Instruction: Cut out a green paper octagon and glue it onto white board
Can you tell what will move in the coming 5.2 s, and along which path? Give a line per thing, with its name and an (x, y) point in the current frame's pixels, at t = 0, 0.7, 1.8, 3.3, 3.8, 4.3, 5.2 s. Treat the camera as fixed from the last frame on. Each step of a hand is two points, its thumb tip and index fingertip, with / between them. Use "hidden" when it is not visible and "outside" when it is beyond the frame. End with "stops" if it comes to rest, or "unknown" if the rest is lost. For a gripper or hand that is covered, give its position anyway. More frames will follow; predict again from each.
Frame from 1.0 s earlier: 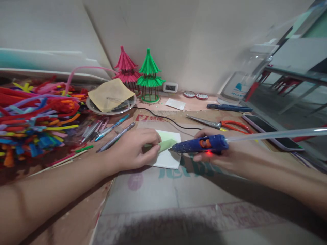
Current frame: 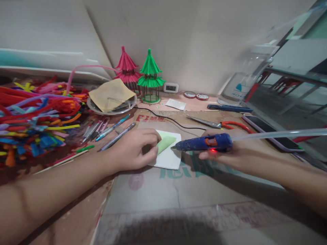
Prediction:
blue hot glue gun: (207, 144) hidden (200, 145) (200, 146) (202, 145) (196, 113) (191, 90)
left hand: (157, 147)/(150, 154) (159, 147)/(151, 155) (159, 147)/(152, 154) (158, 147)/(151, 154) (158, 147)/(152, 154) (157, 147)/(152, 154) (166, 164)/(171, 148)

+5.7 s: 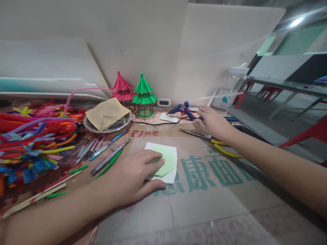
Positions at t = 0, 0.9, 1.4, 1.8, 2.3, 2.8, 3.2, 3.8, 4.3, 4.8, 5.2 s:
light green paper octagon: (161, 162) (167, 168) (169, 167) (171, 166) (170, 165) (168, 166) (169, 166) stops
small white square board: (162, 164) (169, 170) (170, 169) (171, 168) stops
pink utility knife: (96, 145) (96, 145) (96, 145) (96, 145) (96, 145) (96, 145) (96, 145) (126, 142) (160, 139) (204, 173) (198, 172)
left hand: (166, 187)/(166, 167) (175, 192)/(167, 154) (167, 189)/(173, 173) (168, 186)/(177, 174) (168, 189)/(167, 155) (170, 188)/(166, 152) (168, 178)/(163, 151) (105, 144)/(96, 150) (157, 146)/(152, 153) (176, 153)/(173, 152) (172, 181)/(171, 148)

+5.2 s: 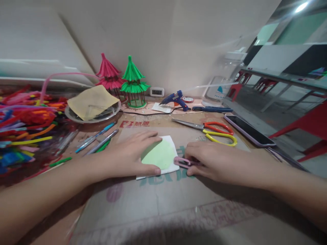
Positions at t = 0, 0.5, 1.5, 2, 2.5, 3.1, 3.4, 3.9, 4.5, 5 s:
light green paper octagon: (158, 155) (162, 162) (160, 160) (159, 162) (161, 162) stops
small white square board: (158, 157) (163, 162) (161, 161) (159, 163) (162, 162) stops
pink utility knife: (185, 163) (166, 156) (165, 169) (165, 170) (166, 158) (170, 147) (170, 146) (169, 146) (170, 150) (174, 159)
left hand: (159, 172)/(160, 139) (165, 186)/(163, 145) (164, 189)/(164, 146) (162, 192)/(163, 151) (162, 192)/(163, 151) (162, 187)/(164, 146) (162, 187)/(160, 143) (164, 185)/(162, 145) stops
right hand: (187, 168)/(192, 164) (174, 156)/(168, 157) (174, 168)/(163, 172) (174, 171)/(161, 175) (172, 160)/(164, 161) (175, 149)/(169, 149) (175, 150)/(167, 147) (173, 147)/(167, 146) (174, 150)/(167, 151) (178, 158)/(170, 160)

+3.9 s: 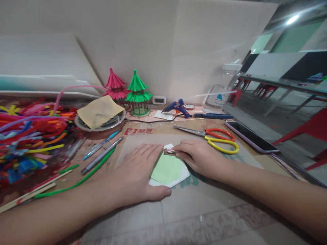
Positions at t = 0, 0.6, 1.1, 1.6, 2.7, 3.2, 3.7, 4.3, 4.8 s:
light green paper octagon: (167, 168) (167, 168) (166, 168) (166, 167) (169, 161) (167, 160) (167, 161) (167, 161) (171, 154)
small white square board: (168, 168) (168, 168) (168, 168) (168, 167) (169, 161) (167, 161) (167, 161) (167, 162) (171, 155)
pink utility knife: (173, 152) (174, 157) (178, 165) (179, 169) (182, 142) (176, 152) (181, 160) (179, 143) (178, 145)
left hand: (169, 192)/(166, 151) (169, 190)/(166, 150) (169, 192)/(166, 151) (169, 192)/(168, 152) (159, 178)/(174, 165) (163, 179)/(165, 145) (162, 178)/(165, 146) (149, 168)/(164, 146) (163, 169)/(164, 147)
right hand: (177, 153)/(171, 152) (178, 156)/(171, 158) (182, 164)/(174, 167) (183, 167)/(176, 172) (183, 143)/(179, 142) (179, 150)/(176, 153) (183, 158)/(179, 162) (180, 143)/(177, 145) (181, 146)/(176, 146)

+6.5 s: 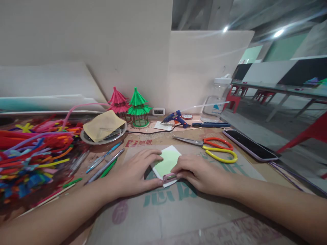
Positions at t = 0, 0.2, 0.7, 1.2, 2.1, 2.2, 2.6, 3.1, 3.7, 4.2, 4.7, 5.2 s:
light green paper octagon: (168, 164) (169, 166) (169, 165) (168, 165) (174, 171) stops
small white square board: (168, 165) (169, 166) (169, 166) (168, 165) (174, 171) stops
pink utility knife: (173, 176) (176, 154) (177, 164) (178, 171) (182, 154) (179, 159) (177, 165) (186, 148) (183, 151) stops
left hand: (163, 183)/(163, 161) (163, 184)/(164, 161) (163, 183)/(163, 161) (163, 183)/(163, 161) (161, 189)/(166, 159) (162, 189)/(166, 159) (162, 189)/(166, 158) (160, 185)/(167, 159) (177, 218)/(189, 197) (164, 190)/(172, 169) (161, 184)/(170, 182) (161, 185)/(167, 163)
right hand: (176, 170)/(172, 174) (180, 156)/(175, 156) (179, 162)/(174, 164) (181, 170)/(177, 173) (185, 156)/(183, 156) (183, 158)/(181, 159) (178, 163)/(176, 167) (186, 150)/(184, 152) (184, 152)/(183, 153) stops

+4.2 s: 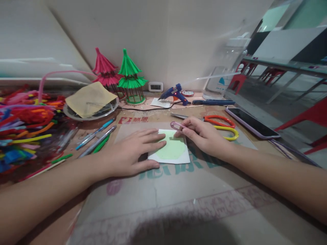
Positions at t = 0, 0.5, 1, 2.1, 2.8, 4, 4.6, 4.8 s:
light green paper octagon: (169, 146) (170, 146) (169, 146) (162, 141) (165, 150) (162, 151) stops
small white square board: (169, 147) (170, 147) (169, 147) (163, 142) (166, 152) (161, 157) stops
pink utility knife: (180, 127) (179, 128) (179, 128) (177, 134) (180, 126) (177, 127) (175, 130) (176, 131)
left hand: (158, 166)/(167, 146) (155, 161)/(165, 159) (155, 162)/(162, 140) (162, 163)/(154, 130) (158, 164)/(162, 145) (149, 152)/(152, 153) (157, 169)/(155, 156) (155, 168)/(156, 154)
right hand: (181, 129)/(179, 130) (181, 131)/(180, 131) (181, 131)/(179, 131) (182, 137)/(178, 136) (182, 129)/(179, 128) (180, 127)/(176, 129) (176, 132)/(172, 129) (178, 131)/(176, 132)

